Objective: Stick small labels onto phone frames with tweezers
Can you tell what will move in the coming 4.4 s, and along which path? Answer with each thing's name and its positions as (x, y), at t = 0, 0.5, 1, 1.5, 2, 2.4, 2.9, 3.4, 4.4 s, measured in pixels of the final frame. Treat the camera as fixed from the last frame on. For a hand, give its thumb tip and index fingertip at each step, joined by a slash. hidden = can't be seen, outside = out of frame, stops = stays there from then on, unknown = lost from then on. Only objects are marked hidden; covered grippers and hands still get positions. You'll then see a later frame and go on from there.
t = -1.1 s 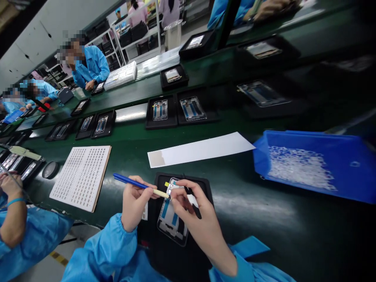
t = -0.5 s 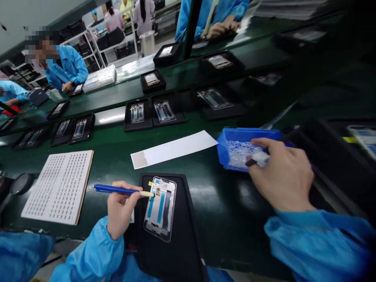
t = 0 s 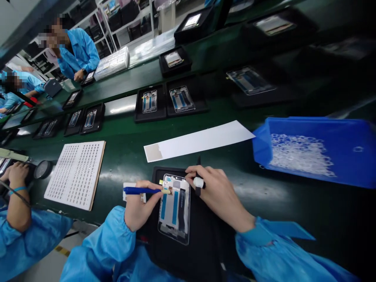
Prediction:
blue pen-like tool with cream tip: (145, 190) (161, 184) (166, 185) (167, 184) (174, 205) (174, 203) (162, 169) (164, 170) (169, 174)
black tweezers with white wrap: (199, 182) (193, 188) (193, 189) (192, 189) (191, 190) (216, 169) (179, 143) (177, 145) (200, 184)
left hand: (160, 191)/(156, 189) (172, 185)/(172, 184) (174, 186)/(175, 184) (175, 184)/(173, 183) (166, 196)/(172, 188) (166, 196)/(172, 189) (162, 171)/(162, 160) (161, 172)/(162, 161) (169, 179)/(167, 181)
right hand: (196, 179)/(186, 176) (189, 184)/(180, 180) (192, 185)/(180, 178) (191, 186)/(179, 178) (186, 184)/(177, 181) (194, 168)/(185, 164) (164, 145)/(169, 149) (163, 146)/(169, 149) (182, 177)/(185, 186)

